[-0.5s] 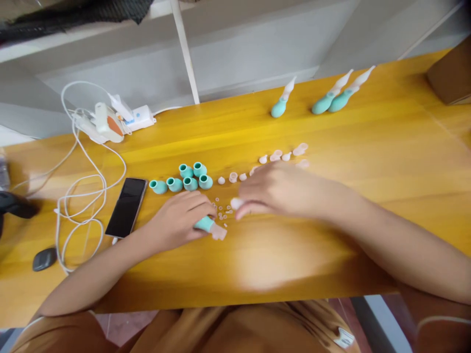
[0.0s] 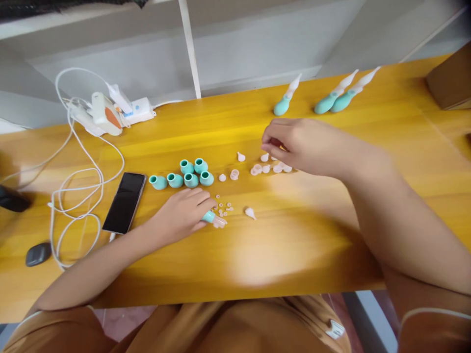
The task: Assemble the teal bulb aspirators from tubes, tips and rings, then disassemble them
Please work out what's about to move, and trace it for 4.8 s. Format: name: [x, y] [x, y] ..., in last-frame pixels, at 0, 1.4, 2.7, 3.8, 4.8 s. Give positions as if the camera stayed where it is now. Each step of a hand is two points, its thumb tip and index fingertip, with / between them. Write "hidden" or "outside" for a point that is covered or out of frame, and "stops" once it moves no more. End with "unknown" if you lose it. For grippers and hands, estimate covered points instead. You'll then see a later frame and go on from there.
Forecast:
teal bulb: [208, 217] [206, 222] [206, 218] [195, 205] [171, 161]
white pointed tip: [250, 213] [243, 170] stops
left hand: [211, 216]/[212, 209] [217, 221]/[218, 212] [216, 216]/[216, 209] [204, 215]/[205, 203] [168, 164]/[169, 157]
right hand: [264, 150]/[270, 156] [247, 168]/[247, 173] [245, 158]/[241, 161] [193, 199]/[228, 208] [245, 152]/[261, 154]

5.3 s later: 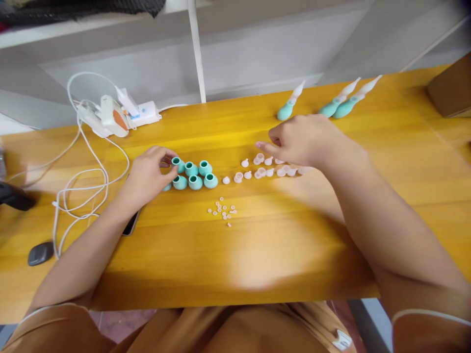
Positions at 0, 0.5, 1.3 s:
assembled teal bulb aspirator: [290, 104] [290, 104] [262, 105]
right hand: [259, 144]/[283, 150] [356, 75]/[341, 80] [258, 110]/[264, 105]

